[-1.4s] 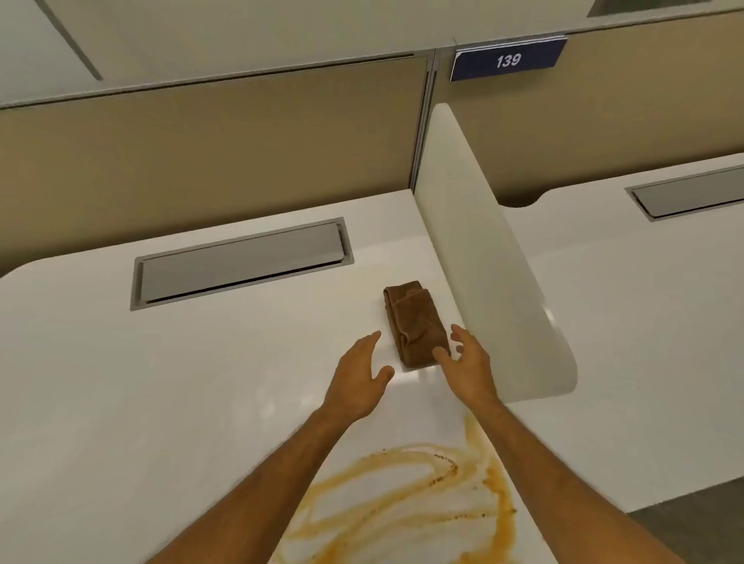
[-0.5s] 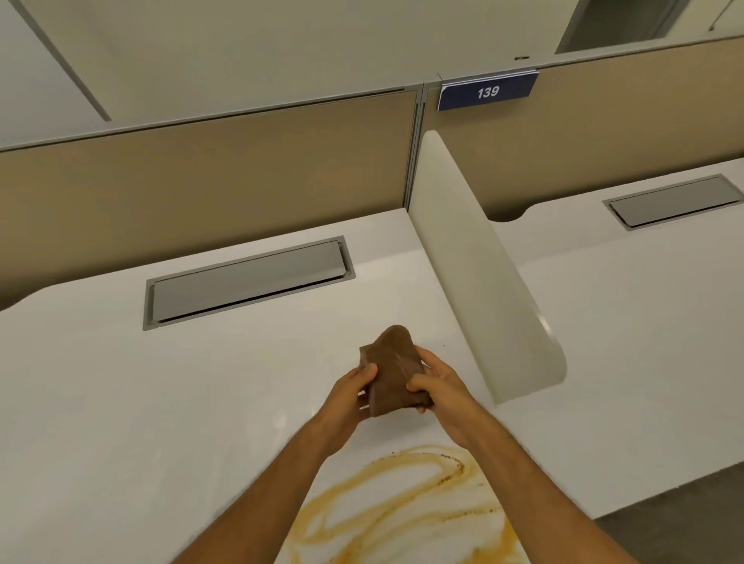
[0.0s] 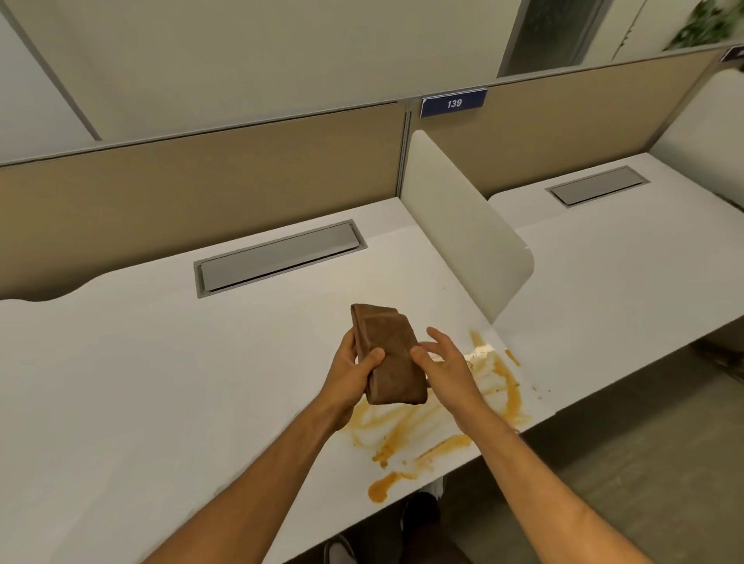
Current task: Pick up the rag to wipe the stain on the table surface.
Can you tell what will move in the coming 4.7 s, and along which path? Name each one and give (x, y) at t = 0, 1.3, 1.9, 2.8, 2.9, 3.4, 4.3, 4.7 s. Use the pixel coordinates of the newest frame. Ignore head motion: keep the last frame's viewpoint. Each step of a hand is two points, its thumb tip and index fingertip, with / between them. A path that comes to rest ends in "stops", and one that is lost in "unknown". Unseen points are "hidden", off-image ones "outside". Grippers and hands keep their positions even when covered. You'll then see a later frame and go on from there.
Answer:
brown rag: (389, 354) (386, 387) (368, 375) (377, 402) (372, 395) (340, 416) (393, 437) (368, 411)
left hand: (383, 349)/(373, 327) (328, 468)/(308, 432) stops
right hand: (413, 347)/(420, 329) (378, 404)/(403, 369) (372, 385)/(375, 359) (382, 413)/(390, 384) (374, 407)/(382, 377) (354, 421)/(328, 399) (395, 451)/(402, 419) (367, 422)/(371, 397)

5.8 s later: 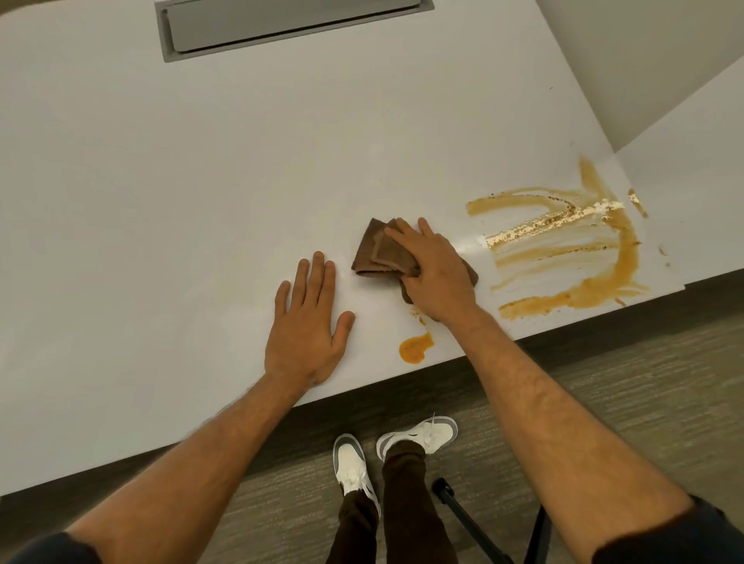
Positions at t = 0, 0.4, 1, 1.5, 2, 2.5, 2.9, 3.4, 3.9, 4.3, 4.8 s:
brown rag: (389, 254) (442, 346) (415, 322) (367, 367) (426, 293) (418, 256) (382, 315) (492, 268) (495, 255) (474, 207) (378, 190)
left hand: (347, 310)/(326, 264) (343, 310)/(325, 265) (342, 310)/(324, 265) (339, 309)/(325, 265) (344, 311)/(327, 266) (344, 310)/(327, 266) (339, 310)/(324, 266) (343, 311)/(327, 265) (369, 249)/(353, 204) (373, 249)/(356, 200) (357, 229)/(335, 191)
right hand: (411, 271)/(394, 225) (458, 359)/(430, 319) (410, 354)/(445, 304) (380, 402)/(379, 345) (415, 319)/(454, 270) (413, 277)/(440, 235) (398, 342)/(396, 291) (474, 288)/(524, 255) (487, 280)/(523, 245) (474, 229)/(498, 194) (394, 209)/(388, 167)

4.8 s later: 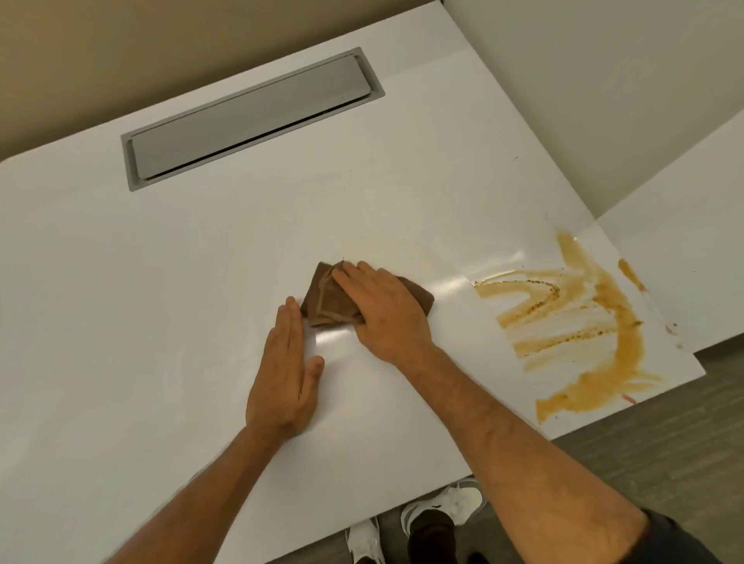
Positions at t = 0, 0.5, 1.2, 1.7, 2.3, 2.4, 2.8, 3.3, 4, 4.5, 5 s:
brown rag: (339, 298) (352, 481) (519, 374) (459, 322) (482, 275) (475, 266) (395, 231) (341, 376) (683, 395) (584, 392) (654, 404)
left hand: (317, 350)/(293, 308) (317, 357)/(299, 313) (343, 370)/(314, 312) (344, 370)/(315, 312) (345, 368)/(317, 312) (346, 369)/(317, 312) (343, 364)/(312, 308) (314, 356)/(286, 305) (433, 381)/(414, 315) (437, 379)/(420, 313) (438, 377)/(421, 312)
right hand: (359, 314)/(347, 273) (381, 502)/(355, 449) (499, 407)/(552, 378) (451, 357)/(482, 318) (465, 295)/(513, 263) (467, 287)/(508, 253) (396, 251)/(414, 213) (365, 381)/(332, 350) (682, 423)/(717, 362) (582, 434)/(604, 379) (643, 409)/(663, 377)

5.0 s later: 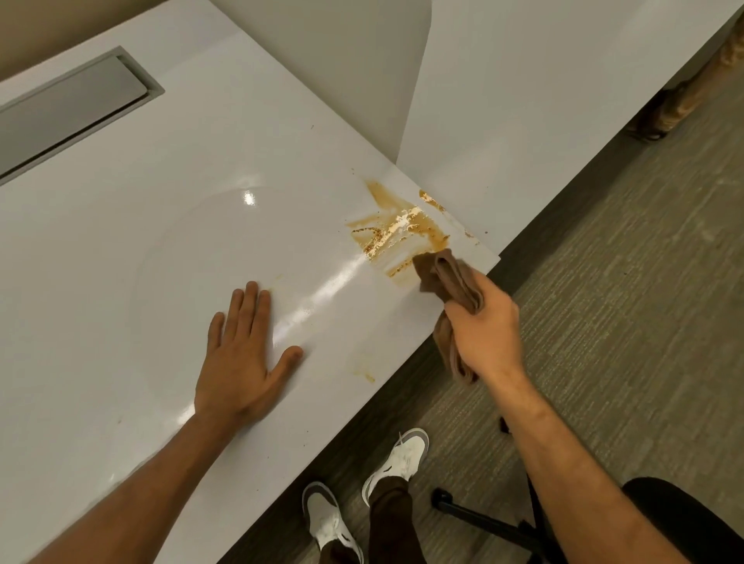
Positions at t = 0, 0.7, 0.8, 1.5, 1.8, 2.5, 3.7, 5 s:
brown rag: (453, 291) (345, 395) (398, 326) (348, 261) (357, 305) (294, 231) (356, 303) (248, 247)
left hand: (295, 344)/(260, 291) (294, 345)/(259, 293) (292, 345)/(257, 293) (294, 342)/(259, 291) (293, 343)/(261, 291) (290, 341)/(245, 287) (281, 343)/(242, 291) (284, 338)/(231, 285)
right hand: (451, 299)/(450, 267) (366, 395)/(339, 357) (396, 337)/(385, 299) (358, 293)/(355, 250) (377, 313)/(347, 281) (303, 253)/(290, 210) (361, 333)/(361, 278) (271, 264)/(238, 227)

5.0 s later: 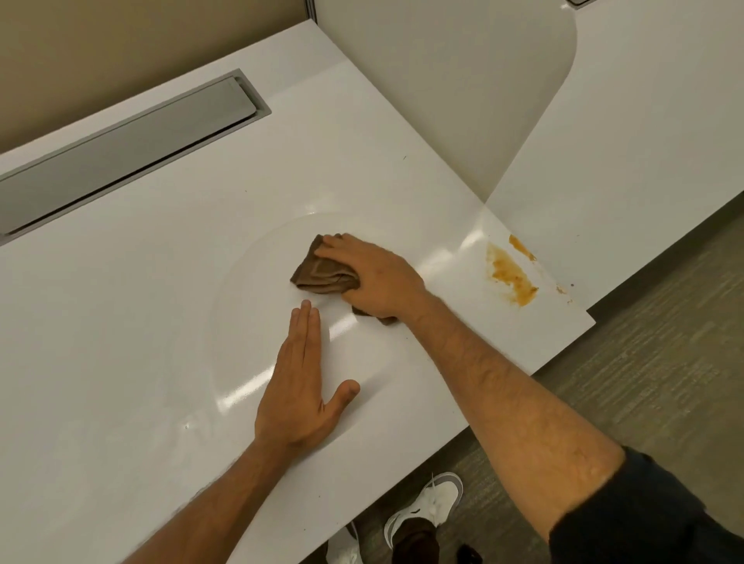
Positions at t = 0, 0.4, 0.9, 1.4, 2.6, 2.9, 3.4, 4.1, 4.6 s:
brown rag: (329, 272) (355, 367) (425, 356) (473, 276) (433, 251) (404, 329) (504, 357) (509, 246) (493, 238)
left hand: (357, 376)/(311, 310) (353, 389)/(341, 330) (370, 414)/(375, 351) (379, 403)/(366, 332) (382, 402)/(366, 331) (375, 399)/(357, 328) (375, 399)/(359, 330) (375, 399)/(360, 332) (369, 394)/(353, 330)
right hand: (348, 292)/(322, 251) (376, 377)/(349, 337) (445, 370)/(433, 321) (473, 299)/(493, 262) (444, 273)/(447, 230) (415, 348)/(398, 310) (505, 373)/(503, 333) (515, 268)/(519, 235) (495, 252)/(501, 220)

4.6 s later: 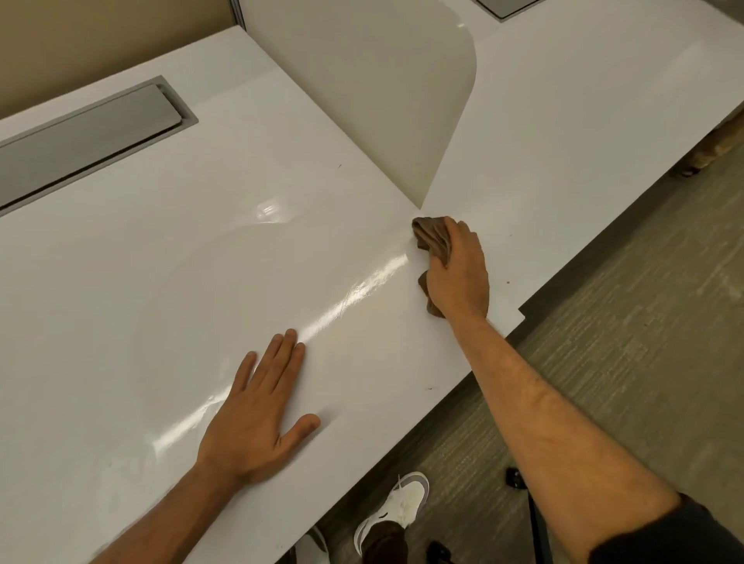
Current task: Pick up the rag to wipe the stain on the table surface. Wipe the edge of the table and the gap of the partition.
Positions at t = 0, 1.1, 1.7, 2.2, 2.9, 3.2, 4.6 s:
brown rag: (435, 242) (353, 176) (257, 273) (412, 399) (420, 248) (404, 346) (338, 510)
right hand: (437, 255)/(442, 224) (366, 194)/(365, 155) (288, 292)/(260, 261) (435, 399)/(414, 378) (425, 282)/(435, 237) (409, 383)/(420, 337) (314, 532)/(362, 498)

